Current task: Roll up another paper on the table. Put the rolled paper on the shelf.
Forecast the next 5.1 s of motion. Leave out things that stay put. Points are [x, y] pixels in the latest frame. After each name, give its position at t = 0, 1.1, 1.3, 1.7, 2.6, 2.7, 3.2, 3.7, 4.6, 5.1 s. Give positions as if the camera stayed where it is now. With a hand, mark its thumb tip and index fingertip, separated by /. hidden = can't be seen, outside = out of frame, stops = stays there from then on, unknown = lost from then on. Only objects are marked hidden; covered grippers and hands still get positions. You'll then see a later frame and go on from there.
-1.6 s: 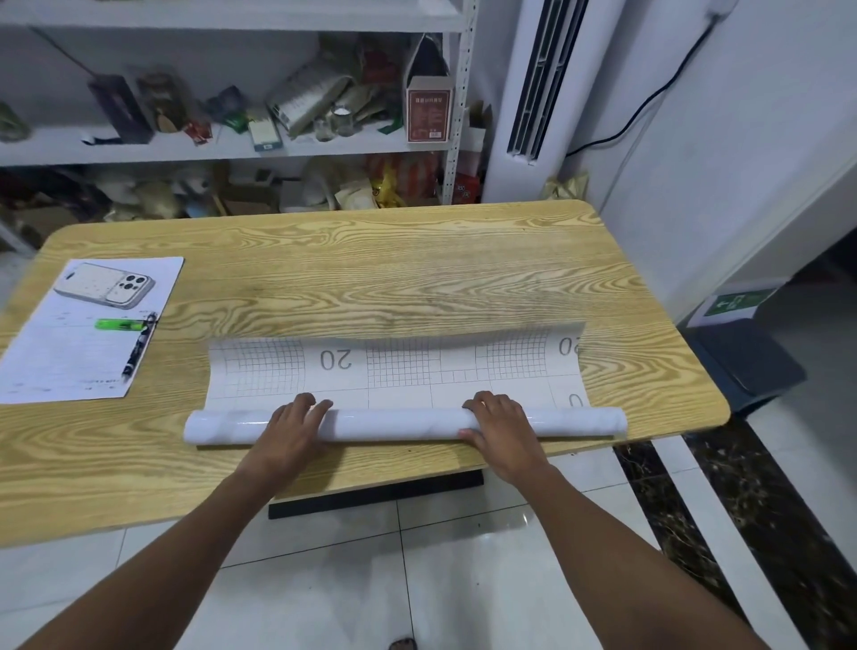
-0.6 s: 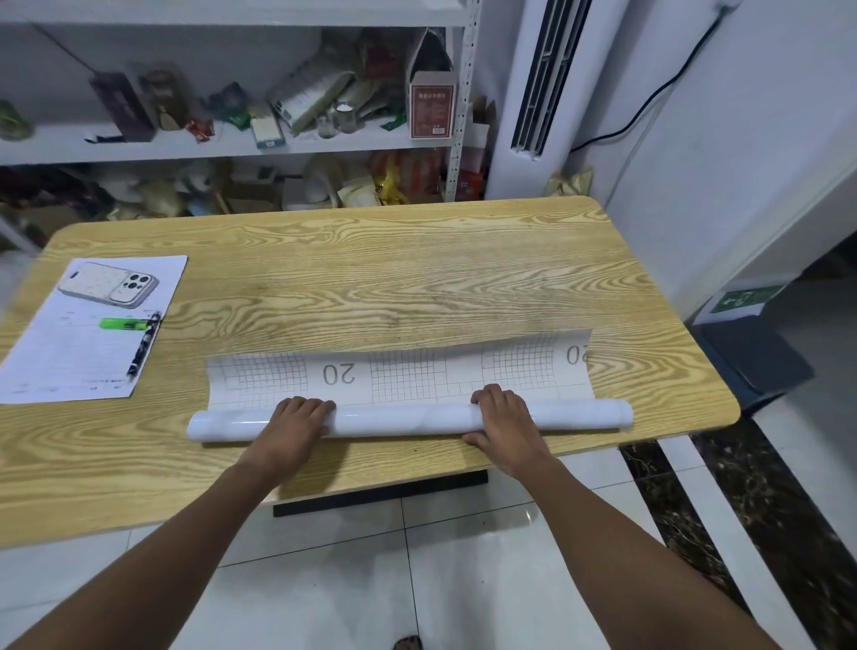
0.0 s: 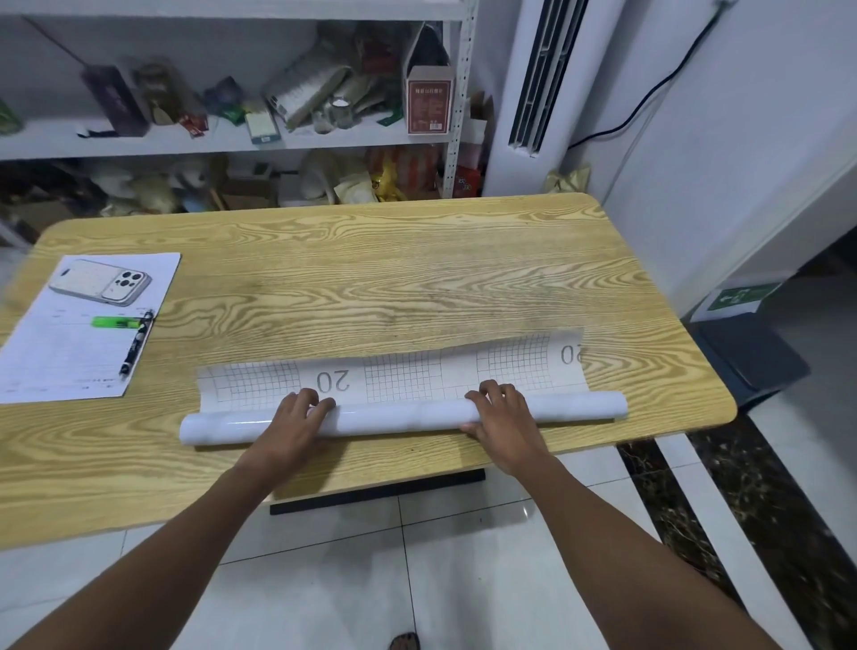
white marble-patterned paper roll: [403, 415] [406, 408] [407, 406] [406, 405] [408, 388] [407, 386] [406, 378] [405, 375] [345, 126] [207, 7]
left hand: [314, 458]/[329, 408] [313, 420]/[326, 386] [317, 408]/[326, 389] [299, 442]/[328, 399] [299, 414]/[321, 372] [304, 403]/[327, 365] [318, 415]/[333, 366] [318, 396]/[334, 363] [220, 197]/[226, 127] [37, 100]/[28, 0]
right hand: [463, 425]/[472, 397] [454, 418]/[468, 381] [454, 413]/[470, 384] [461, 398]/[470, 379] [467, 400]/[476, 375] [467, 396]/[475, 373] [462, 373]/[471, 363] [459, 390]/[468, 358] [441, 179]/[442, 133] [344, 54]/[336, 1]

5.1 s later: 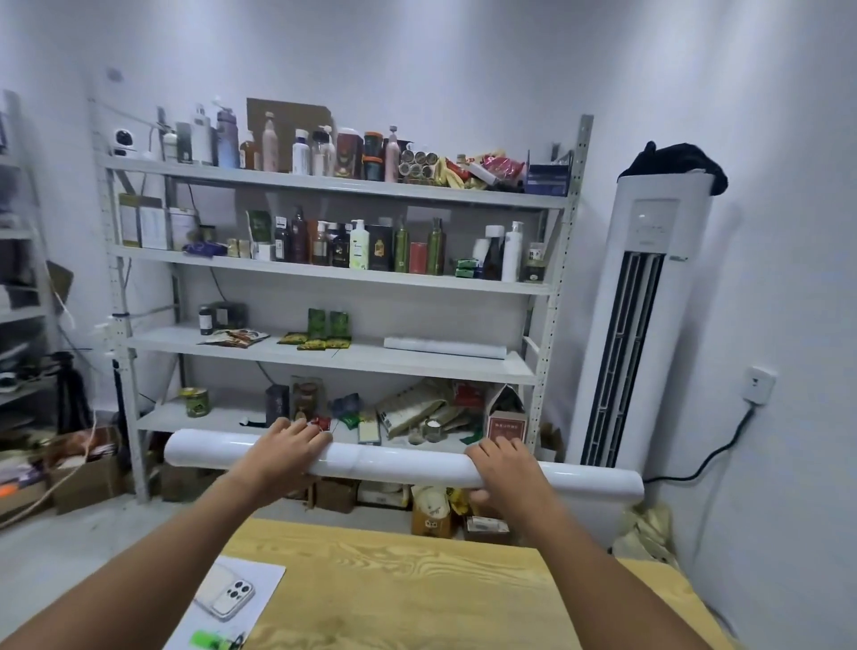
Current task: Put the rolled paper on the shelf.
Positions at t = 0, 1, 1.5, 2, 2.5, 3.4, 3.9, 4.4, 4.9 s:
white marble-patterned paper roll: [402, 465] [272, 415] [232, 363] [224, 351] [207, 347] [303, 318] [339, 323] [362, 325] [394, 330]
left hand: [294, 506]/[317, 457] [186, 437]/[205, 400] [172, 372]/[190, 344] [180, 351]/[196, 332] [174, 348]/[189, 332] [270, 326]/[277, 312] [311, 329]/[319, 316] [337, 332]/[343, 322] [365, 338]/[373, 327]
right hand: [473, 497]/[473, 465] [326, 452]/[335, 419] [274, 400]/[284, 372] [249, 371]/[265, 348] [222, 361]/[236, 346] [322, 328]/[330, 315] [354, 332]/[362, 321] [376, 329]/[382, 322] [411, 333]/[416, 327]

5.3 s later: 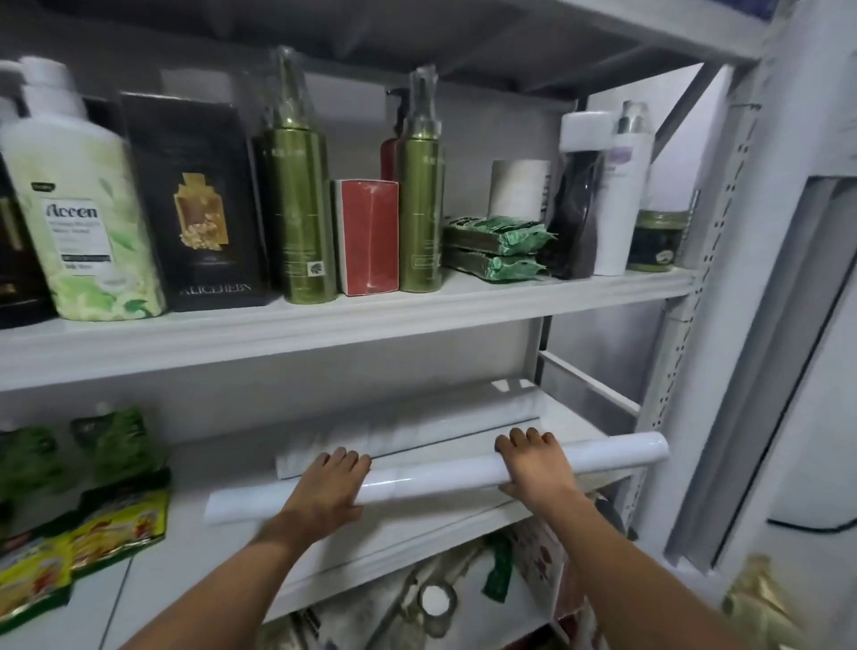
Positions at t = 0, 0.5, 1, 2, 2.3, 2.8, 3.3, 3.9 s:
white marble-patterned paper roll: [439, 477] [455, 468] [447, 450] [458, 451] [459, 455] [458, 460] [457, 454] [487, 446]
left hand: [348, 540]/[362, 485] [381, 522]/[387, 473] [396, 495]/[389, 462] [413, 482]/[400, 452] [415, 494]/[401, 457] [414, 501]/[407, 461] [414, 508]/[398, 456] [460, 442]/[425, 415]
right hand: [520, 526]/[518, 474] [518, 505]/[516, 465] [500, 474]/[495, 440] [481, 451]/[476, 434] [484, 460]/[474, 437] [489, 469]/[479, 437] [485, 462]/[474, 422] [512, 427]/[491, 414]

